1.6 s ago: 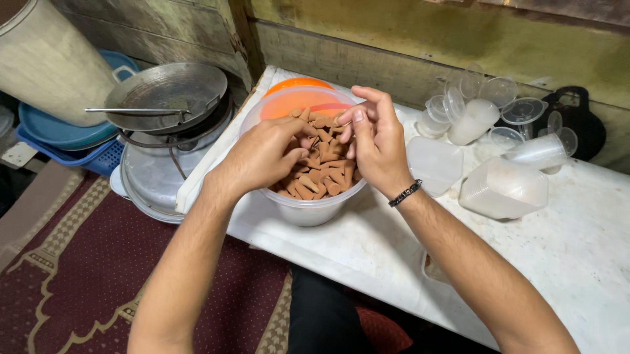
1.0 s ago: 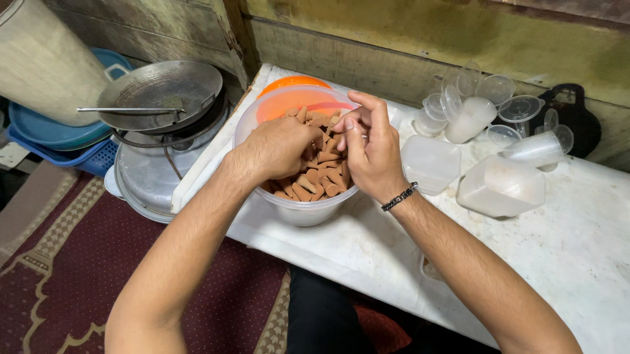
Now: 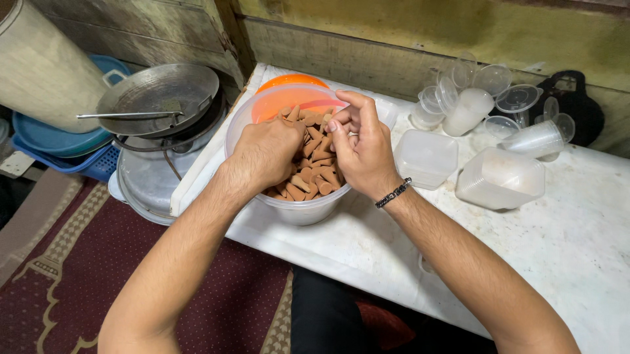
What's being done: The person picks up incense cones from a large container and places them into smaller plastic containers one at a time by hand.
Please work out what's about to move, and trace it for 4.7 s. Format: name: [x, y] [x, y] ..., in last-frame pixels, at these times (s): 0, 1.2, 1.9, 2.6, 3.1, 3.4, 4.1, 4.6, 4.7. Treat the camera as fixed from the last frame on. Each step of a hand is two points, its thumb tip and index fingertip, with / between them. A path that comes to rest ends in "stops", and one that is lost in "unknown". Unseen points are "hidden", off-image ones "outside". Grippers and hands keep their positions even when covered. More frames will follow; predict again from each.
brown incense cone: hidden [491, 245] [443, 258] stops
left hand: [290, 167]/[288, 143] [483, 253]/[482, 230] [428, 228]/[430, 218] [430, 231]/[431, 221] stops
right hand: [338, 123]/[339, 95] [493, 250]/[483, 241] [446, 259]/[447, 258] [440, 262]/[437, 258] [444, 263]/[442, 261] [445, 266]/[442, 255] [446, 267]/[442, 264] stops

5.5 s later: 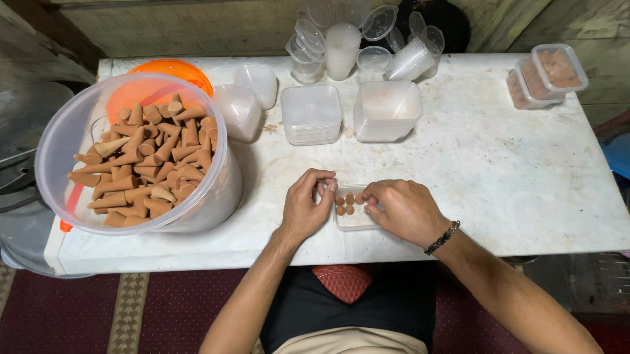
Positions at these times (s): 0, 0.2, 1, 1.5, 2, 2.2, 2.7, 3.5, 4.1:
left hand: [333, 184]/[334, 177] [328, 183]/[327, 174] [53, 161]/[46, 142] [140, 192]/[154, 183] [174, 177]/[186, 174] [175, 181]/[178, 180] [170, 173]/[162, 174] [171, 168]/[165, 172] [165, 182]/[161, 175]
right hand: [373, 209]/[369, 200] [367, 204]/[361, 194] [128, 107]/[112, 96] [140, 114]/[123, 103] [149, 114]/[127, 104] [147, 115]/[127, 105] [150, 113]/[127, 104] [156, 102]/[126, 71] [157, 105]/[128, 71]

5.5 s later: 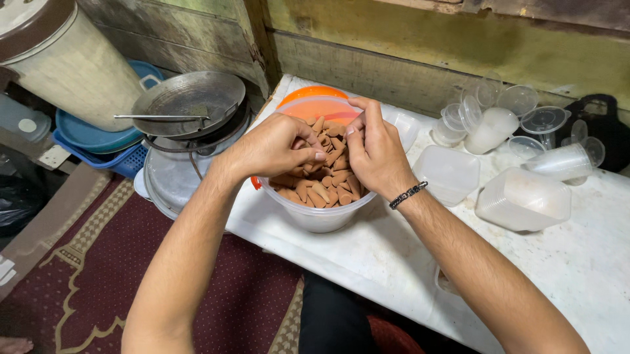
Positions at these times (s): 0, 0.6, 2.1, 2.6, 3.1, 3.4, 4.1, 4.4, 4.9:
brown incense cone: hidden hidden [477, 241] [477, 286] [461, 281] stops
left hand: [316, 158]/[317, 156] [281, 162]/[283, 160] [478, 235]/[467, 234] [461, 237]/[466, 229] [462, 247]/[469, 241] [462, 247]/[468, 242] [463, 246]/[469, 242] [468, 242]/[474, 233] [338, 154]/[346, 143]
right hand: [355, 130]/[351, 102] [356, 130]/[350, 103] [489, 252]/[492, 232] [491, 293]/[485, 285] [473, 287]/[471, 283] [470, 285]/[469, 281] [480, 286]/[479, 279] [484, 281]/[483, 270] [388, 176]/[385, 169]

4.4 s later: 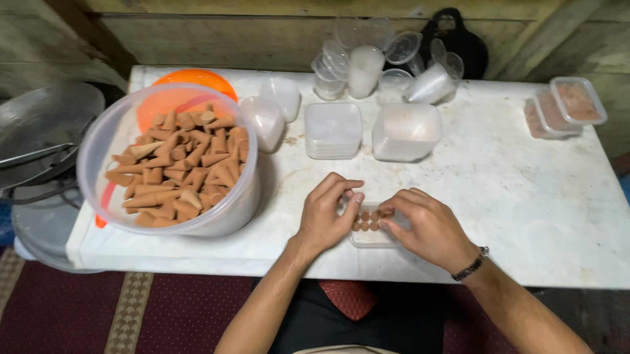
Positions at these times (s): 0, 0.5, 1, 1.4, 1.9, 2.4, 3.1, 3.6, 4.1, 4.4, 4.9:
brown incense cone: hidden hidden hidden hidden hidden [267, 202] [395, 221] [392, 228] [384, 227] stops
left hand: [360, 194]/[363, 183] [151, 164]/[156, 147] [176, 196]/[177, 187] [182, 196]/[183, 189] [173, 210]/[175, 203] [255, 204]/[256, 196] [387, 222]/[392, 218] [361, 201]/[361, 191] stops
right hand: [386, 224]/[383, 214] [243, 162]/[234, 156] [201, 141]/[188, 135] [204, 140]/[190, 134] [203, 140]/[190, 133] [306, 173]/[306, 152] [399, 228]/[398, 214] [400, 231]/[395, 226] [393, 230]/[391, 226] [391, 230]/[391, 227] [396, 231]/[394, 223]

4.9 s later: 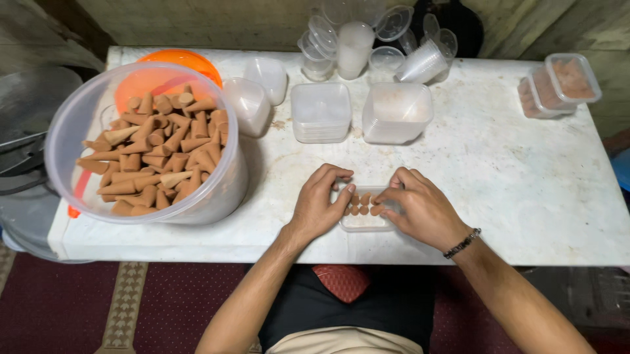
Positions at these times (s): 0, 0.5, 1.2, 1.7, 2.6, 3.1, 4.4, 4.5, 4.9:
left hand: [351, 187]/[351, 175] [263, 198]/[261, 173] [114, 144]/[114, 127] [137, 153]/[147, 145] [157, 147]/[156, 134] [170, 161]/[164, 153] [338, 191]/[343, 182] [339, 193]/[345, 187] [339, 194]/[344, 191]
right hand: [386, 214]/[383, 205] [302, 190]/[291, 181] [161, 114]/[141, 95] [167, 119]/[147, 96] [159, 117]/[147, 95] [216, 111]/[214, 87] [357, 221]/[355, 219] [354, 223]/[352, 220] [348, 224]/[346, 222]

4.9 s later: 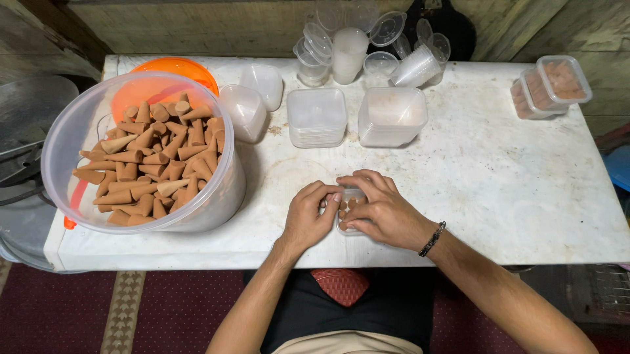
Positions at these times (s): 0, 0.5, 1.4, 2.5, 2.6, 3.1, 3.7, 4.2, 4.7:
brown incense cone: [344, 225] [345, 225] [330, 232] hidden hidden hidden hidden hidden hidden
left hand: [338, 196]/[343, 193] [338, 195]/[343, 191] [314, 202]/[320, 190] [131, 149]/[124, 159] [122, 139]/[123, 147] [162, 130]/[141, 118] [120, 129]/[119, 125] [157, 112]/[146, 108] [94, 117]/[106, 112]
right hand: [348, 226]/[345, 223] [354, 227]/[348, 221] [334, 211]/[325, 201] [164, 114]/[132, 112] [164, 113]/[134, 112] [167, 116]/[139, 110] [168, 115]/[140, 108] stops

